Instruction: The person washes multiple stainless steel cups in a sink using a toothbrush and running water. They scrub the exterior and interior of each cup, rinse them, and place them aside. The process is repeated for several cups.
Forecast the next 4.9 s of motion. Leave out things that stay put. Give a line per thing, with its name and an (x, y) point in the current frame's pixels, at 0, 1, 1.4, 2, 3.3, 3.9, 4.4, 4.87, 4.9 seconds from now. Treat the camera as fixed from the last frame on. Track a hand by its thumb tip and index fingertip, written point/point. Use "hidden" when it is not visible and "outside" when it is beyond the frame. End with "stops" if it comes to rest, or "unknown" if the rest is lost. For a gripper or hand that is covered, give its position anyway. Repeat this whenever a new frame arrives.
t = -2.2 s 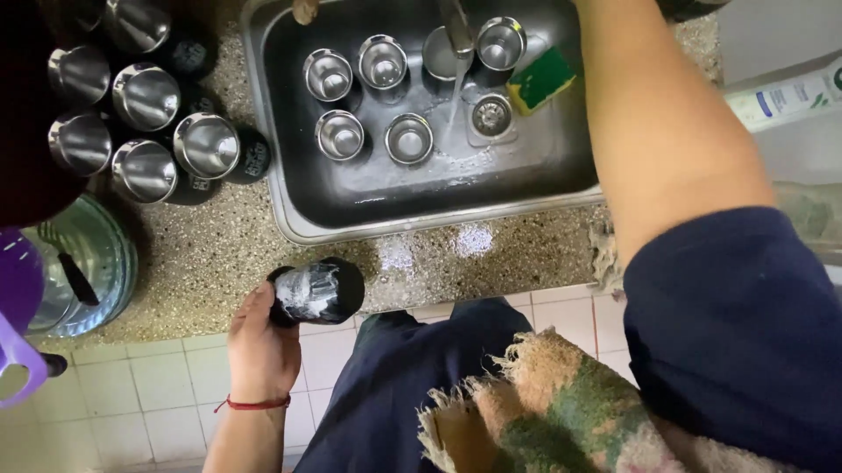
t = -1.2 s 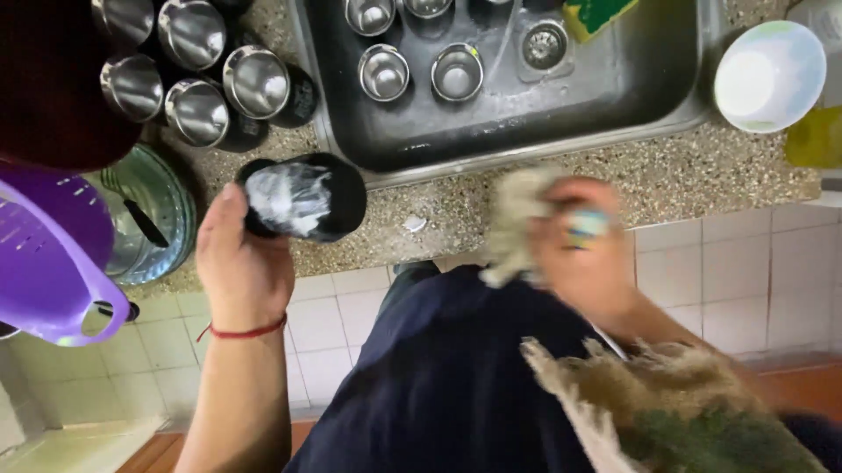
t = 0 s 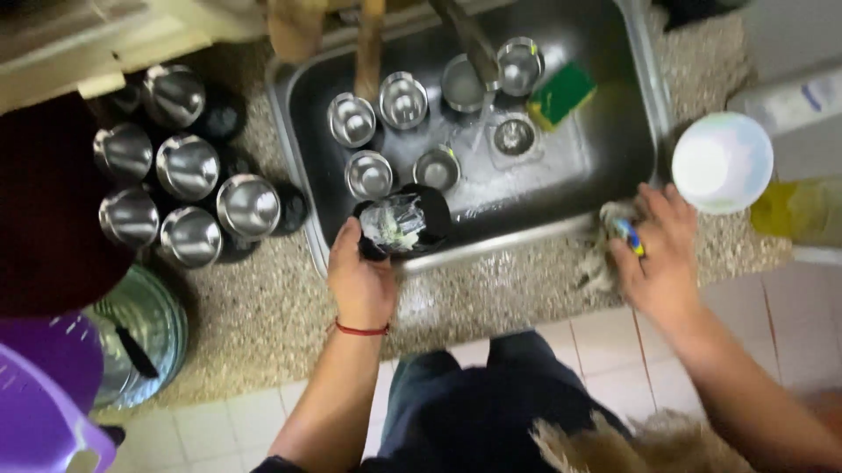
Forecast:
black steel cup with white logo: (403, 221) (427, 73) (426, 81) (414, 69) (434, 72) (442, 70) (432, 71) (431, 76) (433, 79)
blue and yellow toothbrush: (630, 236) (461, 92) (445, 114) (433, 112) (445, 107) (457, 102) (455, 105) (468, 84) (468, 84)
off-white cloth rag: (606, 246) (618, 214) stops
left hand: (355, 222)/(365, 218) (420, 112)/(414, 121) (412, 114)/(423, 113) (409, 97)/(419, 94) (432, 105)/(434, 102) (440, 101)/(445, 108) (435, 95)/(442, 99) stops
right hand: (614, 236)/(631, 235) (462, 99)/(461, 94) (449, 115)/(456, 117) (439, 115)/(448, 133) (452, 110)/(448, 132) (462, 109)/(455, 125) (460, 107)/(460, 125) (466, 96)/(462, 114) (474, 90)/(467, 108)

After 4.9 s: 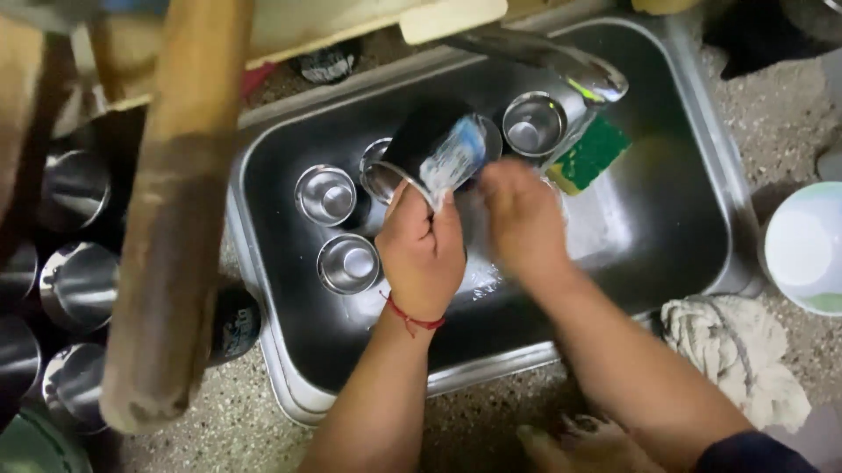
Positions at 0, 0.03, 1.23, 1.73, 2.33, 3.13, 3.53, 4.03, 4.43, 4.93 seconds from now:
black steel cup with white logo: (434, 152) (436, 157) (424, 150) (429, 144) (430, 146) (425, 147) (425, 147) (463, 153) (515, 185) (505, 208)
blue and yellow toothbrush: (485, 158) (486, 157) (441, 204) (485, 157) (475, 166) (452, 188) (450, 188) (489, 177) (636, 153) (558, 157)
left hand: (441, 189)/(448, 182) (444, 188)/(452, 180) (400, 194)/(406, 189) (409, 181)/(432, 179) (420, 191)/(436, 192) (411, 189)/(430, 190) (414, 191)/(429, 195) (441, 192)/(455, 187) (487, 179)/(476, 215) (468, 176)/(461, 213)
right hand: (484, 175)/(477, 195) (494, 166)/(484, 187) (451, 211)/(462, 227) (495, 166)/(491, 195) (483, 193)/(478, 198) (466, 198)/(462, 209) (461, 193)/(459, 226) (494, 184)/(495, 202) (690, 125)/(624, 148) (531, 152)/(521, 157)

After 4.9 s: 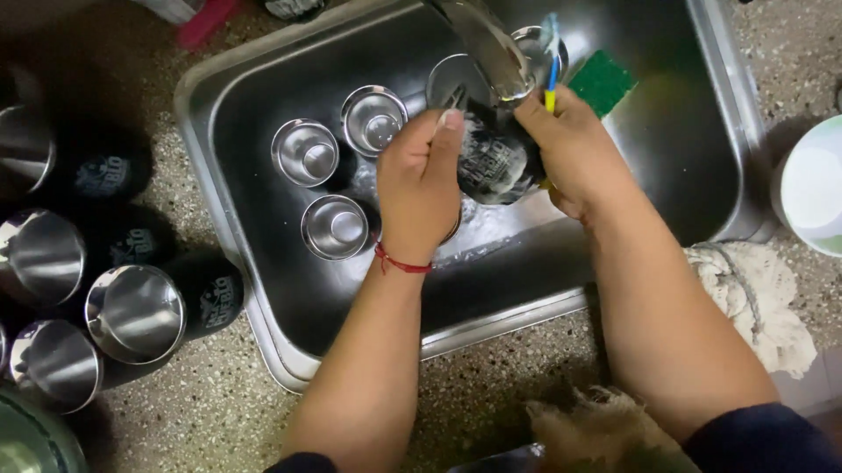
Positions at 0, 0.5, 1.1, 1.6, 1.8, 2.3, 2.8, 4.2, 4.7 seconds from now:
black steel cup with white logo: (493, 155) (495, 143) (498, 161) (509, 156) (504, 157) (525, 141) (503, 139) (519, 116) (509, 119)
blue and yellow toothbrush: (550, 95) (560, 95) (550, 96) (584, 83) (577, 83) (593, 63) (561, 74) (576, 127) (558, 142)
left hand: (448, 118)/(444, 163) (533, 143)/(441, 54) (478, 112)/(485, 85) (470, 113)/(466, 74) (457, 107)/(472, 74) (520, 122)/(507, 71) (526, 149)/(479, 93) (543, 140)/(528, 98) (479, 101)/(468, 74)
right hand: (519, 89)/(509, 98) (528, 80)/(523, 92) (532, 119)/(520, 106) (565, 86)/(531, 85) (558, 86)/(532, 86) (572, 71)/(532, 77) (557, 72)/(504, 72) (575, 95)/(497, 87) (540, 111)/(503, 109)

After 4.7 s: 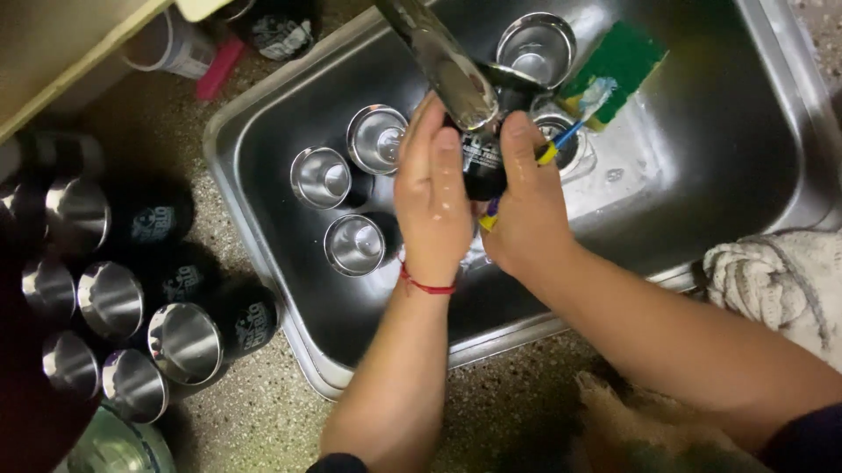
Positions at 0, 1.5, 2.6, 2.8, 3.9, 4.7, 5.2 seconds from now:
black steel cup with white logo: (489, 135) (490, 185) (481, 155) (479, 154) (491, 147) (481, 153) (483, 151)
blue and yellow toothbrush: (550, 151) (536, 119) (558, 115) (562, 109) (569, 106) (557, 138) (558, 135)
left hand: (445, 129)/(442, 95) (489, 162)/(476, 161) (442, 138)/(443, 83) (431, 138)/(415, 77) (523, 187)/(437, 88) (479, 191)/(431, 92) (488, 186)/(438, 101)
right hand: (521, 124)/(490, 120) (501, 118)/(521, 160) (524, 86)/(511, 113) (535, 70)/(499, 116) (533, 85)/(509, 107) (500, 184)/(529, 115) (522, 109)/(504, 136)

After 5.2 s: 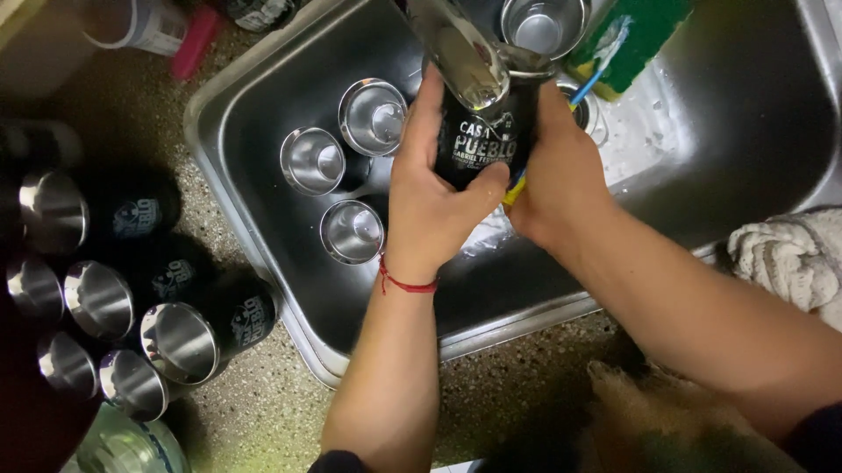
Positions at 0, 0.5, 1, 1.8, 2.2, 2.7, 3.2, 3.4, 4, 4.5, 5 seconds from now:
black steel cup with white logo: (488, 125) (485, 127) (488, 128) (473, 127) (468, 130) (471, 115) (459, 125) (446, 133) (422, 120) (423, 118) (451, 122)
blue and yellow toothbrush: (572, 104) (573, 102) (570, 98) (557, 110) (551, 110) (554, 110) (541, 109) (527, 104) (532, 132) (504, 114) (523, 109)
left hand: (494, 164)/(435, 68) (496, 168)/(438, 65) (499, 165)/(440, 69) (448, 121)/(418, 67) (440, 116)/(417, 65) (503, 152)/(423, 61) (496, 149)/(416, 74) (489, 145)/(445, 86) (465, 132)/(411, 83) (468, 133)/(410, 75) (497, 149)/(437, 71)
right hand: (532, 74)/(511, 106) (529, 121)/(510, 99) (508, 161)/(521, 122) (538, 83)/(496, 90) (537, 77)/(491, 90) (536, 77)/(506, 116) (525, 82)/(492, 116) (484, 91)/(492, 135) (518, 78)/(530, 152) (502, 120)/(471, 115) (501, 76)/(520, 134)

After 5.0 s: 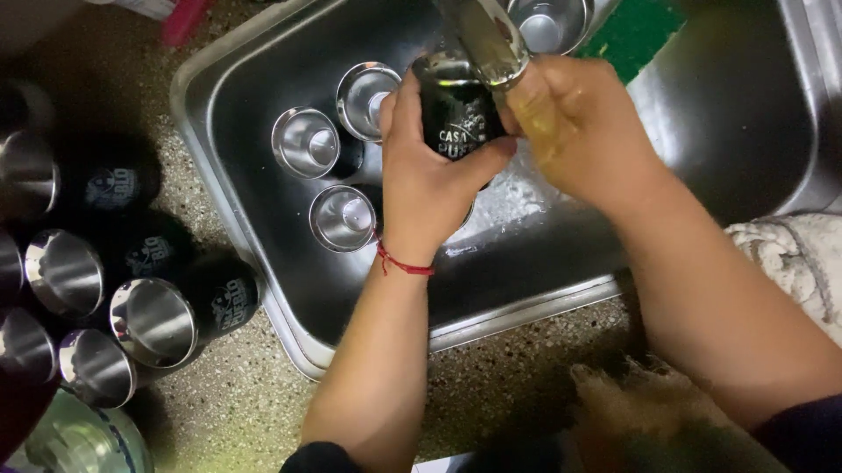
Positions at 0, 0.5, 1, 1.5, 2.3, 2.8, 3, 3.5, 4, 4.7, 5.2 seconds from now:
black steel cup with white logo: (460, 116) (479, 116) (485, 127) (427, 105) (511, 132) (494, 114) (482, 98) (506, 109) (518, 103) (505, 108) (505, 120)
blue and yellow toothbrush: (534, 106) (553, 102) (552, 91) (573, 128) (604, 185) (562, 77) (538, 112) (579, 194) (584, 183) (571, 130) (577, 184)
left hand: (506, 145)/(450, 63) (517, 158)/(474, 71) (525, 145)/(471, 57) (473, 139)/(429, 58) (458, 104)/(462, 95) (455, 118)/(458, 85) (435, 104)/(463, 93) (450, 110)/(457, 81) (547, 159)/(464, 83) (431, 95)/(449, 63) (537, 164)/(465, 71)
right hand: (517, 72)/(528, 133) (501, 107)/(487, 78) (515, 77)/(513, 60) (483, 124)/(455, 81) (535, 42)/(576, 92) (518, 74)/(526, 32) (474, 159)/outside (561, 29)/(561, 85) (598, 4)/(605, 90) (574, 50)/(573, 101) (558, 40)/(504, 47)

